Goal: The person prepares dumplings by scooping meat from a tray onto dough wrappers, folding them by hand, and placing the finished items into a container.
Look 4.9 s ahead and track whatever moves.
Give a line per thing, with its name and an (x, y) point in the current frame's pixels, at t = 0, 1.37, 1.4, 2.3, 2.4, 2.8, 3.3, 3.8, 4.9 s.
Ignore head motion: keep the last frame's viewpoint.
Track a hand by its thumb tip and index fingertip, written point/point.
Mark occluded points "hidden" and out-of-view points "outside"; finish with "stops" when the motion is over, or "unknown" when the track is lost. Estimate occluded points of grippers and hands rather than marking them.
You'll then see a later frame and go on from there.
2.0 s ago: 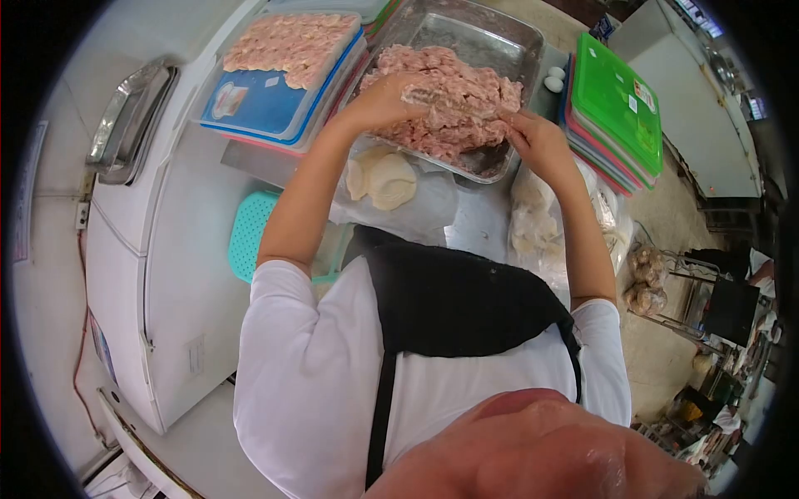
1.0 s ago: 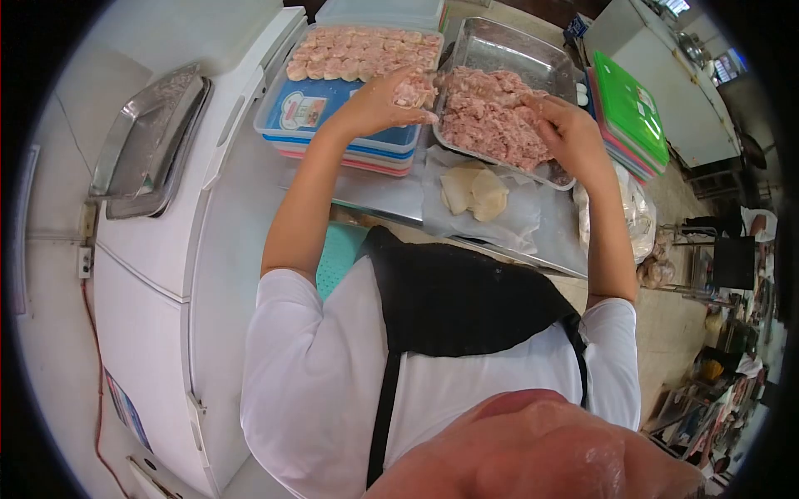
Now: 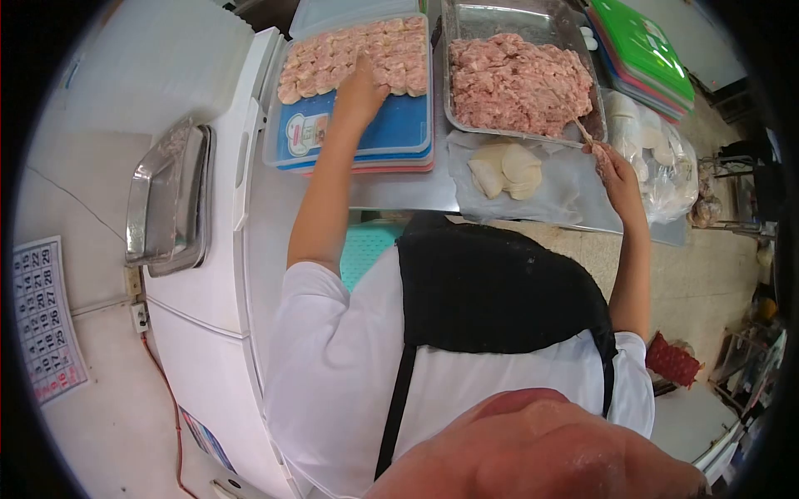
metal spreading knife: (579, 127) (579, 124) (585, 118) (579, 130) (579, 111) (568, 83) (568, 74) (578, 101) (570, 93)
meat dumpling in round wrapper: hidden (523, 159) (524, 159) (502, 83) (506, 75) (516, 63) (518, 68) (550, 93) (533, 82)
left hand: (389, 87)/(365, 62) (522, 161)/(519, 149) (521, 158)/(518, 147) (493, 75)/(491, 70) (489, 58)/(499, 57) (472, 36)/(510, 37) (483, 40)/(509, 38) (566, 108)/(557, 85) (552, 100)/(531, 78)
right hand: (596, 150)/(586, 152) (596, 123)/(599, 125) (598, 118)/(601, 120) (597, 132)/(597, 134) (603, 118)/(597, 116) (602, 105)/(597, 93) (607, 91)/(598, 81) (616, 112)/(606, 106) (598, 111)/(588, 98)

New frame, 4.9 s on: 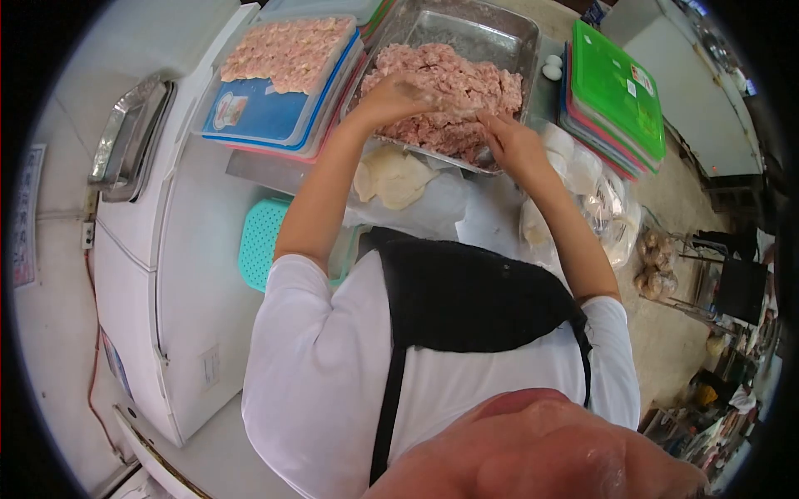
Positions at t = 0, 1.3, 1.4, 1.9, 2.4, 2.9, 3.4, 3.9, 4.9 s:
metal spreading knife: (456, 107) (360, 115) (393, 124) (455, 127) (500, 130) (487, 157) (494, 158) (485, 159) (447, 98)
meat dumpling in round wrapper: (421, 92) (238, 97) (246, 91) (267, 81) hidden hidden hidden hidden hidden
meat dumpling in round wrapper: hidden hidden hidden hidden hidden (418, 175) (420, 151) (381, 120) (402, 74)
left hand: (433, 112)/(426, 88) (243, 113)/(243, 86) (251, 104)/(244, 77) (269, 86)/(264, 60) (358, 127)/(366, 112) (424, 185)/(425, 175) (405, 150)/(404, 130) (371, 99)/(383, 94) (364, 55)/(398, 48)
right hand: (487, 131)/(480, 116) (370, 131)/(375, 113) (403, 139)/(412, 126) (464, 147)/(470, 150) (521, 152)/(523, 156) (506, 166)/(507, 165) (522, 164)/(521, 163) (504, 167)/(509, 168) (476, 131)/(477, 113)

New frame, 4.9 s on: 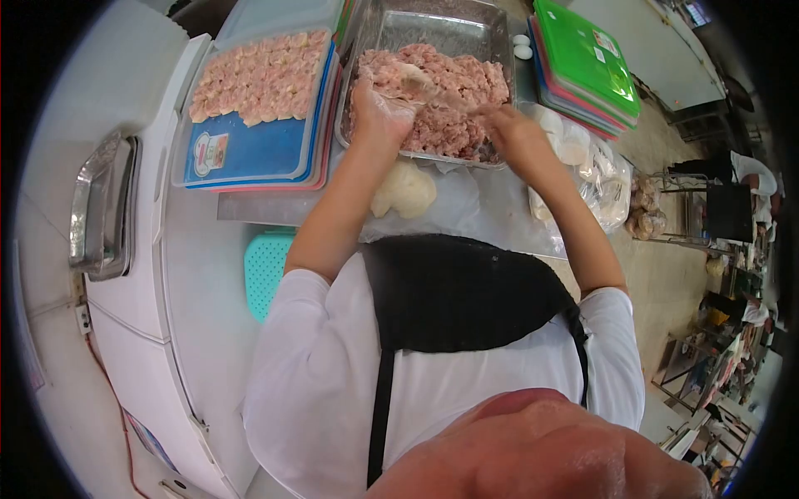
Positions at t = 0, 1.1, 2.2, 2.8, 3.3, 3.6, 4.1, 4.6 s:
metal spreading knife: (454, 102) (475, 97) (373, 120) (484, 130) (509, 113) (508, 152) (494, 137) (468, 128)
meat dumpling in round wrapper: (402, 82) (416, 94) (322, 116) (235, 121) hidden hidden hidden hidden
left hand: (359, 68)/(393, 56) (436, 113)/(420, 88) (341, 142)/(337, 110) (242, 128)/(219, 102) (329, 141)/(328, 120) (404, 189)/(399, 169) (392, 177)/(390, 167) (382, 157)/(386, 151)
right hand: (490, 131)/(486, 113) (513, 117)/(503, 100) (427, 146)/(413, 123) (501, 160)/(500, 148) (536, 120)/(541, 122) (529, 153)/(541, 157) (511, 138)/(519, 138) (476, 134)/(486, 132)

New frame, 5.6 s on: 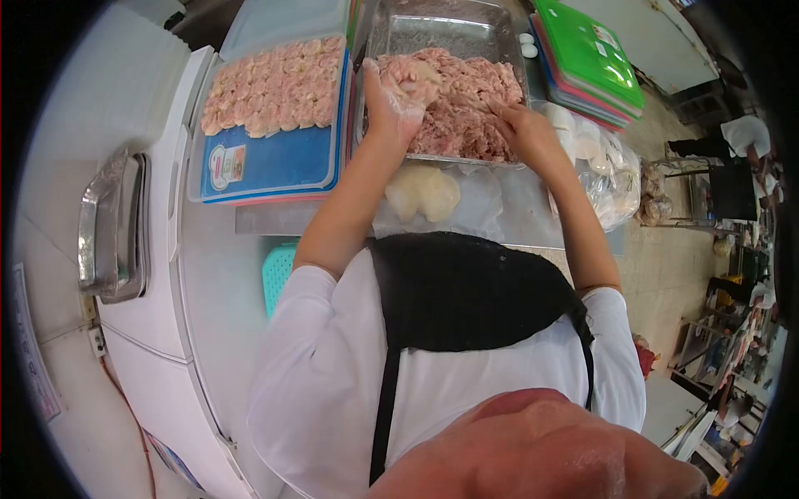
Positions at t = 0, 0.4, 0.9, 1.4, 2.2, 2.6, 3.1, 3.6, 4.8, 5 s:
metal spreading knife: (472, 106) (474, 89) (503, 90) (504, 111) (484, 121) (438, 109) (452, 140) (491, 118) (476, 112) (459, 128)
meat dumpling in round wrapper: (413, 82) (428, 82) (438, 84) (469, 99) (456, 112) (360, 113) (226, 142) (240, 127) hidden hidden
left hand: (366, 61)/(408, 52) (389, 55)/(426, 55) (456, 99)/(439, 68) (486, 117)/(479, 84) (472, 130)/(475, 100) (378, 136)/(367, 109) (238, 153)/(222, 129) (249, 128)/(226, 98) (430, 176)/(425, 169) (428, 180)/(426, 169)
right hand: (498, 121)/(493, 107) (520, 119)/(514, 107) (547, 119)/(541, 102) (536, 129)/(523, 122) (528, 146)/(520, 137) (503, 127)/(490, 109) (471, 157)/(470, 139) (518, 145)/(520, 144) (494, 116)/(500, 111) (472, 133)/(479, 131)

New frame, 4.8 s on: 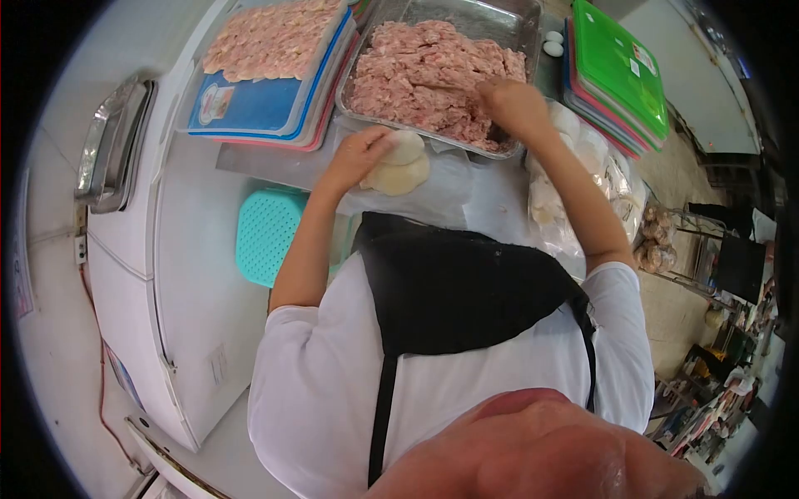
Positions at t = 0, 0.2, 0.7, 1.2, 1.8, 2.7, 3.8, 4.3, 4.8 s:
metal spreading knife: (459, 89) (437, 101) (399, 72) (389, 117) (405, 104) (463, 90) (509, 94) (522, 86) (491, 92)
meat dumpling in round wrapper: (402, 147) (394, 149) (366, 140) (362, 133) (364, 130) (410, 61) (473, 76) (445, 61) (448, 70)
left hand: (391, 143)/(391, 136) (389, 148)/(393, 137) (356, 137)/(366, 128) (357, 136)/(363, 123) (360, 127)/(361, 117) (373, 32)/(413, 34) (483, 90)/(485, 69) (459, 80)/(456, 36) (456, 91)/(446, 67)
right hand: (478, 95)/(487, 93) (449, 108)/(460, 109) (424, 75)/(432, 75) (406, 118)/(416, 120) (421, 108)/(431, 108) (495, 121)/(499, 109) (539, 114)/(533, 104) (552, 113)/(545, 105) (518, 115)/(513, 102)

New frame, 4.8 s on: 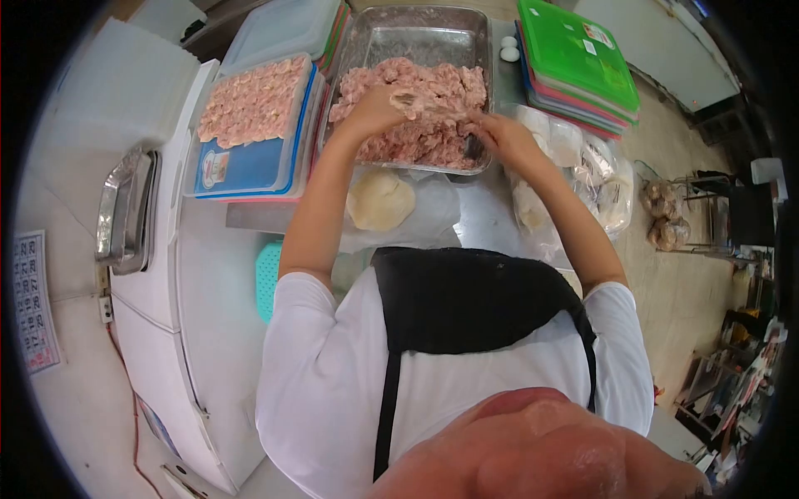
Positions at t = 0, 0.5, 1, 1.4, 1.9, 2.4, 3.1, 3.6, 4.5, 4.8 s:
metal spreading knife: (447, 114) (423, 109) (427, 116) (353, 128) (338, 136) (400, 139) (456, 155) (464, 159) (403, 106) (387, 93)
meat dumpling in round wrapper: (407, 104) (379, 97) (354, 101) (320, 119) (229, 142) (216, 146) hidden hidden hidden hidden
meat dumpling in round wrapper: hidden hidden hidden hidden hidden hidden (372, 199) (363, 199) (353, 98) (350, 89)
left hand: (416, 122)/(406, 100) (381, 110)/(380, 79) (369, 114)/(364, 81) (332, 135)/(332, 96) (239, 159)/(238, 136) (221, 147)/(208, 128) (369, 208)/(369, 190) (364, 193)/(362, 183) (313, 80)/(357, 71) (307, 69)/(353, 64)
right hand: (476, 129)/(470, 117) (461, 129)/(456, 116) (460, 145)/(458, 133) (406, 147)/(401, 131) (355, 158)/(355, 139) (412, 166)/(417, 158) (480, 160)/(482, 161) (483, 163)/(489, 164) (443, 132)/(441, 116) (439, 123)/(433, 107)

